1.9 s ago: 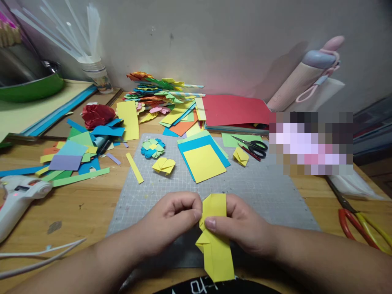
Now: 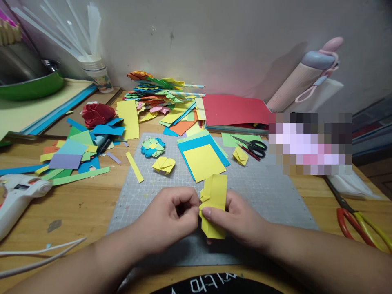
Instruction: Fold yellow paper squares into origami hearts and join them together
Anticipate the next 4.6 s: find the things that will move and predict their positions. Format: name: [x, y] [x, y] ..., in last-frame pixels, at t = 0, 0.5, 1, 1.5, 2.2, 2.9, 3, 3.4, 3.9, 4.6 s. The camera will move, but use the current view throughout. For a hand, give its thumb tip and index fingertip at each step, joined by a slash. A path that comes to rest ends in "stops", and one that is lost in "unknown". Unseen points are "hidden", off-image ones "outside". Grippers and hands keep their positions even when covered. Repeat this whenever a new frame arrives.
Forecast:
partly folded yellow origami paper: [214, 207] [211, 209] [215, 203] [218, 206] [217, 206] [220, 203] [220, 203] [219, 203] [216, 192] [215, 198]
left hand: [200, 214]/[193, 219] [195, 213]/[186, 223] [203, 196]/[198, 212] [208, 202]/[199, 220] [204, 202]/[199, 218] [203, 200]/[196, 203] [203, 200]/[196, 202] [200, 201]/[193, 206] [204, 196]/[198, 204] [205, 196]/[197, 207]
right hand: [198, 211]/[202, 218] [200, 216]/[203, 227] [205, 204]/[202, 216] [205, 208]/[203, 218] [206, 208]/[203, 221] [204, 205]/[208, 211] [204, 206]/[208, 212] [202, 204]/[206, 210] [206, 196]/[204, 204] [204, 202]/[197, 209]

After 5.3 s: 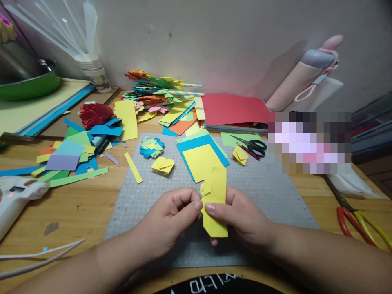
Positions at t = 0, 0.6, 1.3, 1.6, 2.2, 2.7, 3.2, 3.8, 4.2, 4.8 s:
partly folded yellow origami paper: [215, 203] [214, 199] [218, 206] [218, 205] [214, 219] [214, 207] [204, 200] [202, 206] [200, 208] [203, 195]
left hand: [211, 201]/[198, 219] [204, 201]/[196, 216] [203, 206]/[197, 212] [202, 210]/[193, 218] [205, 212]/[191, 226] [194, 197]/[194, 193] [195, 189]/[191, 195] [197, 195]/[195, 200] [198, 197]/[191, 204] [198, 188]/[193, 193]
right hand: [205, 206]/[201, 214] [205, 203]/[202, 214] [204, 210]/[203, 210] [203, 214]/[202, 212] [203, 225]/[199, 221] [208, 199]/[215, 222] [218, 180]/[214, 180] [206, 196]/[212, 205] [204, 198]/[213, 206] [204, 193]/[206, 194]

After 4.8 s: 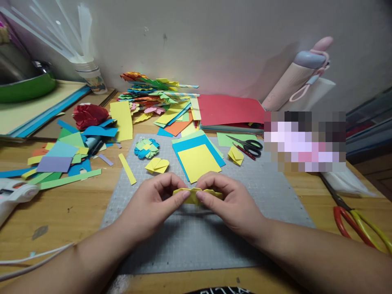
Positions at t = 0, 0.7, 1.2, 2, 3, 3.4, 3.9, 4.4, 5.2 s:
partly folded yellow origami paper: [195, 195] [194, 197] [197, 197] [197, 202] [204, 186] [204, 185] [202, 186] [200, 186] [194, 189]
left hand: [190, 189]/[186, 193] [187, 191]/[184, 186] [182, 197]/[187, 189] [187, 206]/[193, 213] [195, 194]/[186, 202] [195, 193]/[185, 202] [191, 192]/[185, 202] [189, 195]/[182, 205] [193, 193]/[187, 209]
right hand: [196, 194]/[199, 194] [199, 196]/[202, 197] [199, 200]/[201, 201] [198, 207]/[200, 206] [203, 193]/[200, 204] [193, 196]/[190, 206] [198, 195]/[199, 209] [191, 199]/[195, 201] [197, 188]/[196, 199]

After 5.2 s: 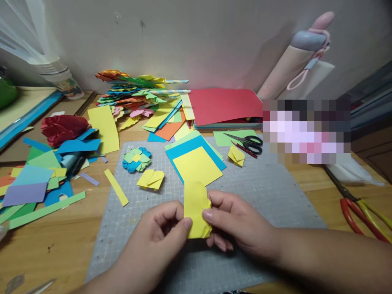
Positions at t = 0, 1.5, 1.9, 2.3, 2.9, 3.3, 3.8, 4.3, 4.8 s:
partly folded yellow origami paper: [197, 210] [202, 206] [205, 211] [206, 212] [205, 212] [205, 213] [205, 211] [203, 217] [202, 226]
left hand: [196, 217]/[191, 237] [192, 212]/[185, 201] [191, 221]/[197, 213] [184, 226]/[198, 215] [183, 224]/[198, 219] [186, 224]/[199, 219] [187, 223]/[197, 220] [194, 214]/[185, 229] [195, 221]/[176, 233]
right hand: [200, 211]/[199, 220] [199, 203]/[195, 202] [199, 207]/[190, 207] [199, 208]/[185, 207] [197, 209]/[184, 208] [197, 212]/[184, 211] [198, 205]/[188, 207] [198, 214]/[185, 213] [196, 219]/[183, 228]

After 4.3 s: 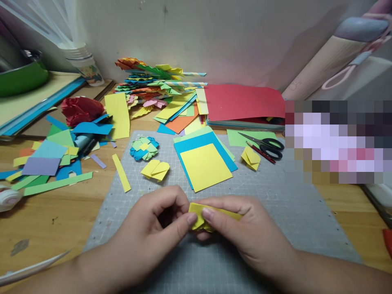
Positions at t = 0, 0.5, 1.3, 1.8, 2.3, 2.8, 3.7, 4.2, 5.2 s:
partly folded yellow origami paper: [206, 216] [203, 226] [199, 247] [208, 232] [209, 223] [207, 233] [204, 242] [198, 241] [210, 206]
left hand: [196, 211]/[184, 226] [196, 218]/[173, 227] [195, 228]/[166, 249] [199, 223]/[178, 241] [195, 224]/[180, 237] [196, 230]/[185, 243] [201, 231]/[178, 239] [199, 222]/[187, 228] [197, 222]/[203, 223]
right hand: [200, 212]/[186, 208] [198, 217]/[182, 224] [194, 245]/[206, 239] [200, 219]/[212, 229] [204, 210]/[214, 222] [199, 222]/[208, 230] [197, 231]/[212, 241] [196, 227]/[211, 237] [208, 193]/[201, 203]

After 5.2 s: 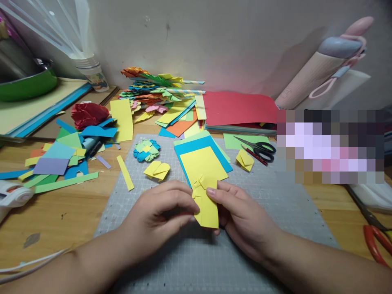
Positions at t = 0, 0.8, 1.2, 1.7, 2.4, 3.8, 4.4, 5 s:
partly folded yellow origami paper: [206, 201] [201, 199] [196, 197] [194, 208] [189, 202] [191, 218] [189, 212] [185, 203]
left hand: [195, 215]/[200, 215] [199, 205]/[186, 206] [200, 209]/[189, 205] [200, 210]/[188, 216] [197, 202]/[189, 211] [199, 215]/[187, 224] [198, 209]/[188, 220] [191, 198]/[183, 208]
right hand: [205, 189]/[199, 198] [201, 198]/[193, 208] [193, 210]/[196, 210] [196, 210]/[207, 212] [191, 207]/[198, 217] [198, 207]/[205, 223] [188, 217]/[199, 223] [196, 205]/[198, 220]

